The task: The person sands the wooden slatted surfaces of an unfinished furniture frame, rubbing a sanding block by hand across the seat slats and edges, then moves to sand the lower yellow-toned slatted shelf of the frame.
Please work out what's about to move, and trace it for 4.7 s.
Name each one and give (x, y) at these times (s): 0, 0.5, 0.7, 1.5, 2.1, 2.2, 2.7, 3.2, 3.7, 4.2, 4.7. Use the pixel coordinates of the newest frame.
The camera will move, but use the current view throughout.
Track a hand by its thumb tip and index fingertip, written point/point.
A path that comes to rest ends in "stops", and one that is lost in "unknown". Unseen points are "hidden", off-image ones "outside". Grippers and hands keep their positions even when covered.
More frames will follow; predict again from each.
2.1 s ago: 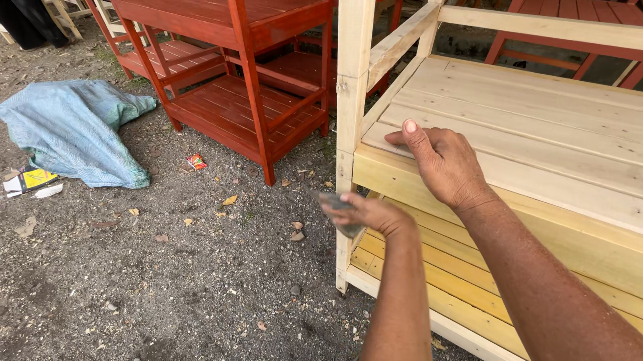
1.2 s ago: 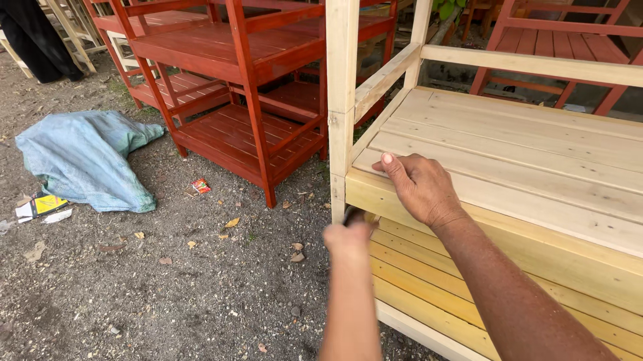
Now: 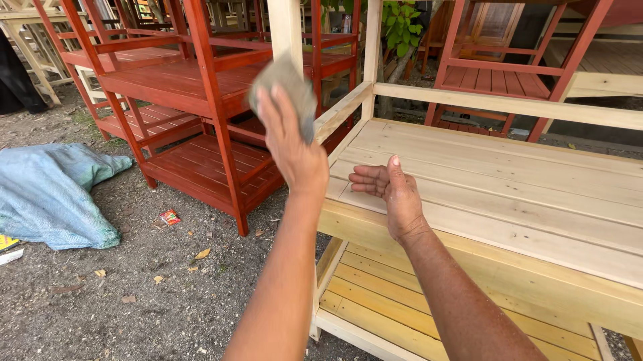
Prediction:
gray folded sandpaper: (283, 97) (305, 134) (302, 90) (289, 76) (331, 193) (369, 188) (382, 188) (470, 52) (425, 43) (381, 33) (333, 24)
left hand: (306, 129)/(282, 88) (314, 162)/(315, 124) (309, 124)/(312, 86) (301, 111)/(305, 69) (355, 197)/(357, 181) (398, 196)/(393, 175) (416, 197)/(414, 186) (500, 96)/(513, 37) unknown
right hand: (399, 154)/(358, 170) (405, 154)/(363, 170) (405, 154)/(364, 170) (466, 168)/(436, 182) (493, 169)/(461, 171) (514, 174)/(495, 166) (491, 174)/(487, 158) (632, 68)/outside outside outside outside/(641, 60)

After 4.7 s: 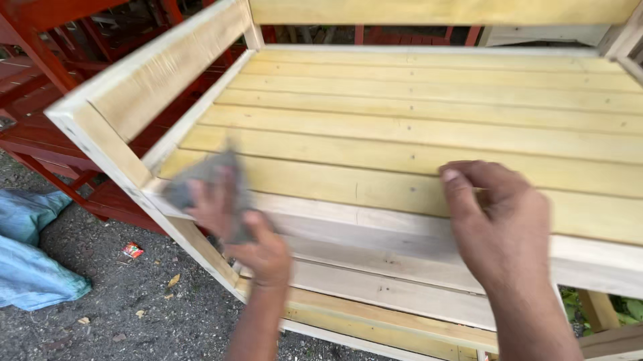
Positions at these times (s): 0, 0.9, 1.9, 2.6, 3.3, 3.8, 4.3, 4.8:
gray folded sandpaper: (209, 196) (310, 197) (267, 190) (326, 143) (252, 131) (267, 129) (270, 128) (282, 125)
left hand: (264, 214)/(214, 194) (335, 205)/(342, 183) (308, 189)/(303, 176) (347, 155)/(358, 151) (272, 147)/(283, 143) (291, 148)/(303, 149) (296, 146)/(308, 147) (307, 143)/(318, 146)
right hand: (454, 176)/(449, 173) (421, 205)/(415, 183) (371, 164)/(367, 141) (390, 158)/(386, 139) (387, 150)/(388, 128) (397, 147)/(396, 127) (406, 142)/(403, 123) (420, 140)/(417, 124)

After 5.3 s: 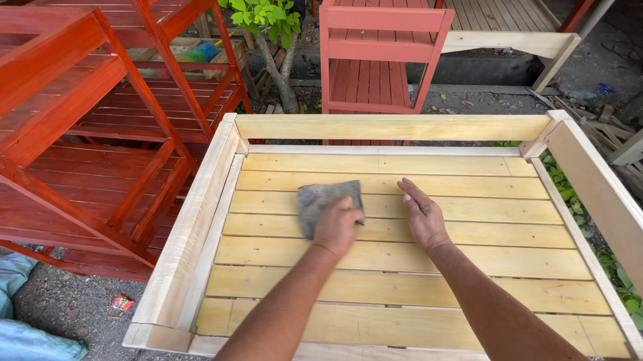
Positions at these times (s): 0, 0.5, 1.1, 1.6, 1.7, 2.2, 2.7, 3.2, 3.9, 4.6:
gray folded sandpaper: (330, 207) (341, 207) (304, 206) (406, 207) (402, 205) (374, 204) (411, 207) (489, 207) (434, 207) (275, 203)
left hand: (353, 220)/(359, 222) (365, 219)/(371, 221) (320, 218)/(332, 218) (428, 222)/(434, 223) (422, 221)/(429, 223) (392, 219)/(407, 220) (443, 223)/(450, 224) (529, 226)/(521, 224) (458, 220)/(464, 222) (294, 216)/(308, 211)
right hand: (408, 196)/(401, 185) (435, 199)/(429, 193) (435, 202)/(427, 195) (473, 207)/(463, 198) (479, 207)/(470, 200) (521, 221)/(515, 214) (546, 220)/(543, 206) (562, 216)/(548, 202) (532, 213)/(514, 210) (447, 190)/(437, 193)

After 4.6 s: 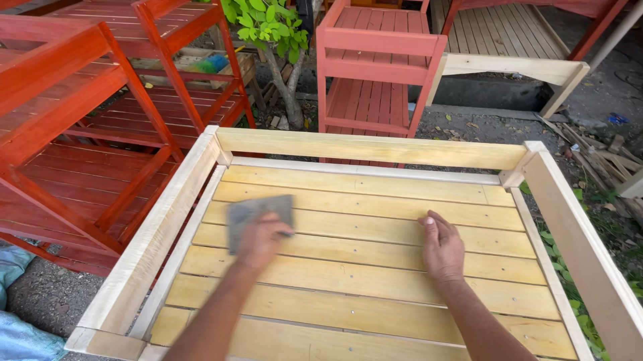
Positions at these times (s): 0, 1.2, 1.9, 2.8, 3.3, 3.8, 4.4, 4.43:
gray folded sandpaper: (260, 221) (256, 197) (230, 192) (291, 195) (288, 197) (308, 197) (301, 196) (308, 196)
left hand: (277, 235)/(291, 231) (277, 210)/(289, 207) (240, 206)/(253, 203) (303, 210)/(314, 210) (304, 208)/(314, 209) (327, 210)/(339, 211) (321, 210)/(331, 208) (329, 210)/(339, 209)
right hand: (429, 220)/(422, 222) (405, 218)/(408, 219) (406, 221)/(405, 218) (402, 218)/(399, 216) (402, 217)/(398, 216) (423, 218)/(415, 215) (493, 230)/(488, 226) (492, 231)/(487, 227)

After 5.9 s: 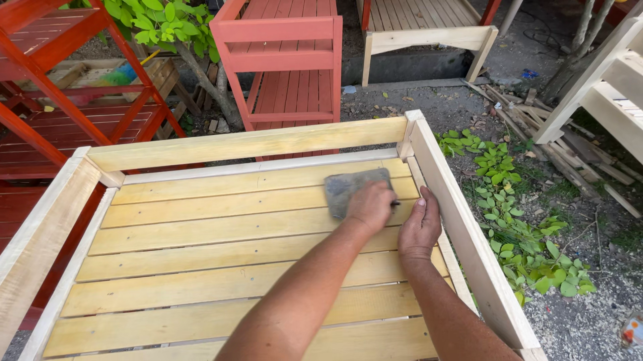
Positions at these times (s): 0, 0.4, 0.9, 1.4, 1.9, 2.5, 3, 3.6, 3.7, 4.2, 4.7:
gray folded sandpaper: (358, 192) (372, 190) (340, 191) (301, 195) (382, 186) (260, 197) (151, 206) (189, 186) (156, 191) (160, 188) (247, 182)
left hand: (385, 204)/(391, 204) (403, 203)/(404, 201) (368, 201)/(374, 201) (325, 205)/(336, 203) (418, 195)/(415, 196) (280, 208)/(290, 208) (171, 212)/(177, 206) (211, 198)/(220, 196) (181, 201)/(192, 198) (181, 200)/(191, 199) (266, 194)/(273, 193)
right hand: (423, 199)/(423, 187) (431, 199)/(426, 187) (428, 196)/(427, 184) (427, 194)/(425, 184) (424, 196)/(424, 184) (385, 190)/(381, 188) (343, 192)/(349, 192) (347, 195)/(354, 196) (346, 195)/(355, 195) (348, 195)/(354, 196) (345, 197)/(350, 197)

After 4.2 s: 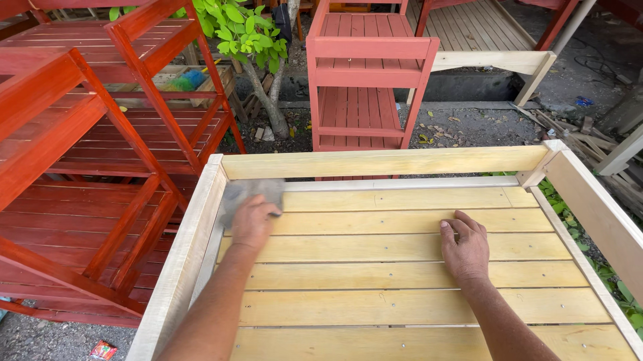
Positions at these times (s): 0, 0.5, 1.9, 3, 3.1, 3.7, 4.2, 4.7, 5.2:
gray folded sandpaper: (252, 201) (333, 200) (373, 203) (443, 199) (418, 199) (275, 206) (301, 200) (303, 195) (285, 197)
left hand: (270, 214)/(280, 214) (352, 214)/(359, 214) (398, 217)/(408, 217) (473, 213)/(478, 214) (445, 211)/(452, 212) (295, 212)/(303, 208) (319, 202)/(328, 198) (320, 199)/(328, 196) (302, 201)/(310, 195)
right hand: (443, 223)/(445, 224) (439, 225)/(440, 224) (520, 228)/(520, 216) (528, 226)/(527, 215) (528, 226)/(526, 215) (466, 217)/(466, 212) (469, 218)/(469, 216) stops

